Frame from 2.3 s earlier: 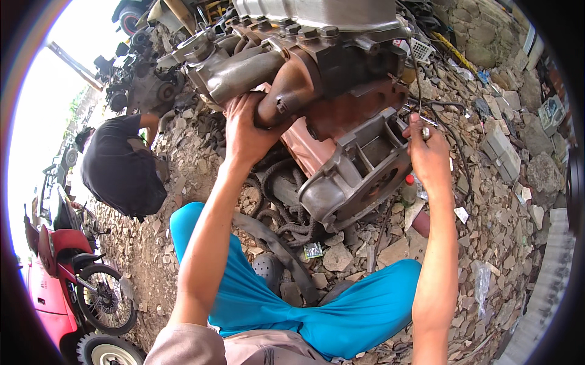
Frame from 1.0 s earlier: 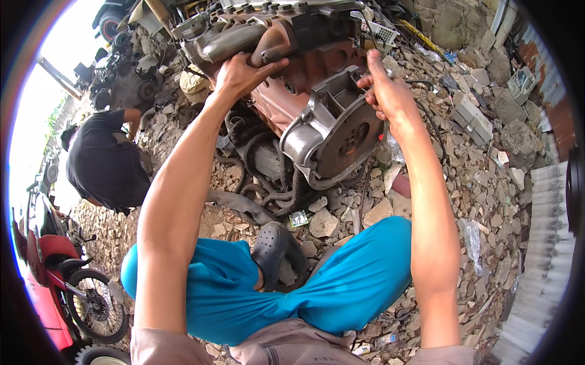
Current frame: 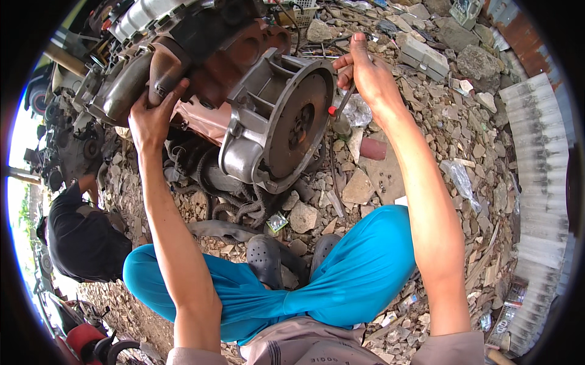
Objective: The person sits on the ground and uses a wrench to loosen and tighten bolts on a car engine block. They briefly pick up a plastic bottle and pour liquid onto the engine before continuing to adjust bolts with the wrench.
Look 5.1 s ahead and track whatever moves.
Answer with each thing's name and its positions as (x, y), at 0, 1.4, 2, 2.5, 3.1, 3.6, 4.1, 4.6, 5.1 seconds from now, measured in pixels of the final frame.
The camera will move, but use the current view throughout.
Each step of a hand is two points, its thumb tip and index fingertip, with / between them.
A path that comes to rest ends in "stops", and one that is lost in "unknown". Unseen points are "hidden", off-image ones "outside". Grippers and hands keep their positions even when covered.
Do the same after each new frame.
silver open-end wrench: (346, 99) (355, 102) (405, 142) (443, 131) (388, 143) (343, 117) (337, 105) (330, 94) (366, 95)
left hand: (185, 84)/(166, 91) (277, 139)/(229, 119) (262, 130)/(244, 120) (263, 130)/(251, 121) (253, 129)/(248, 126) (252, 127)/(245, 122) (249, 127)/(242, 123) (250, 122)/(237, 128) (346, 99)/(317, 85)
right hand: (357, 32)/(336, 69) (341, 57)/(361, 95) (415, 127)/(427, 139) (464, 122)/(468, 130) (412, 80)/(417, 122) (363, 64)/(375, 96) (343, 63)/(352, 79) (347, 40)/(348, 69) (386, 53)/(381, 77)

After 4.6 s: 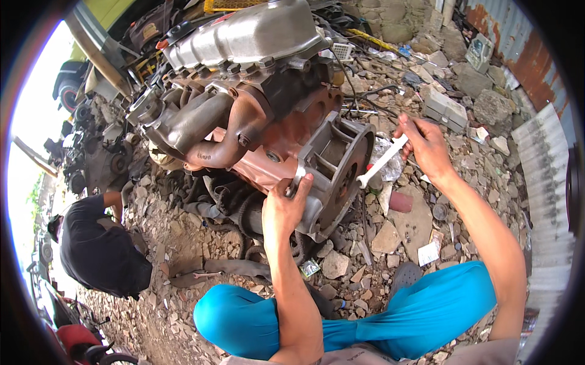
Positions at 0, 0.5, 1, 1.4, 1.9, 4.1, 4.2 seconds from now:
silver open-end wrench: (383, 161) (407, 159) (406, 180) (409, 174) (457, 170) hidden hidden
left hand: (311, 177)/(293, 179) (397, 166)/(373, 151) (411, 196)/(397, 191) (400, 173)/(390, 172) (452, 146)/(448, 151) (383, 123)/(378, 123) (385, 126)/(379, 125)
right hand: (402, 116)/(398, 138) (425, 121)/(418, 142) (410, 167)/(412, 177) (421, 177)/(417, 179) (464, 188)/(463, 185) (383, 143)/(383, 142) (382, 146)/(382, 145)

